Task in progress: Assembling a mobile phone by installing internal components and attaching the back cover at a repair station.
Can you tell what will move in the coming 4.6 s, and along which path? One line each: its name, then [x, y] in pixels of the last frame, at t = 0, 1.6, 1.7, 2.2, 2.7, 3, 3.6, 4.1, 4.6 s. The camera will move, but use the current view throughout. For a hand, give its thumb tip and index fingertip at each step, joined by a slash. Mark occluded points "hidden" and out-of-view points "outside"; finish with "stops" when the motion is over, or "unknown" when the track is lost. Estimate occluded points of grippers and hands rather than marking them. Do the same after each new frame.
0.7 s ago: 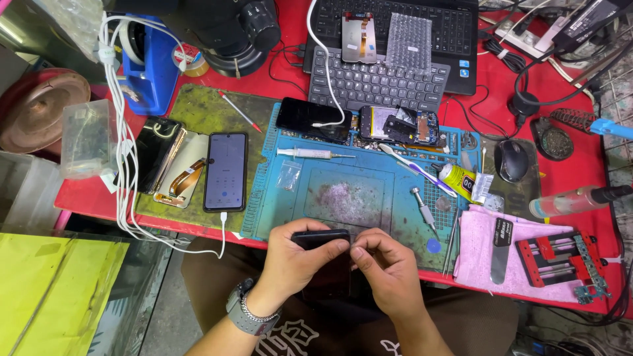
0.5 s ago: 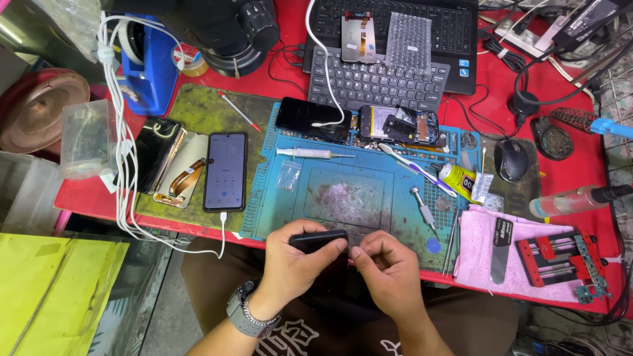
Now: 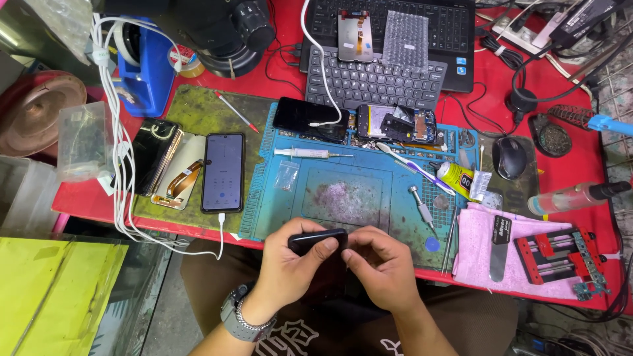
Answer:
dark smartphone with glossy back cover: [318, 244] [344, 216] [335, 227] [246, 229] [204, 243] [279, 240] [312, 264] [274, 261] hidden
left hand: [334, 243]/[327, 240] [301, 217]/[304, 209] [301, 226]/[304, 218] [232, 256]/[241, 241] [177, 265]/[232, 222] [255, 251]/[278, 234] [272, 250]/[272, 243] [257, 249]/[262, 239] [181, 166]/[181, 156]
right hand: [346, 251]/[345, 247] [373, 226]/[369, 228] [374, 222]/[369, 230] [358, 215]/[345, 217] [349, 224]/[342, 225] [340, 245]/[329, 241] [342, 281]/[341, 269] [387, 228]/[386, 214] [373, 234]/[371, 231]

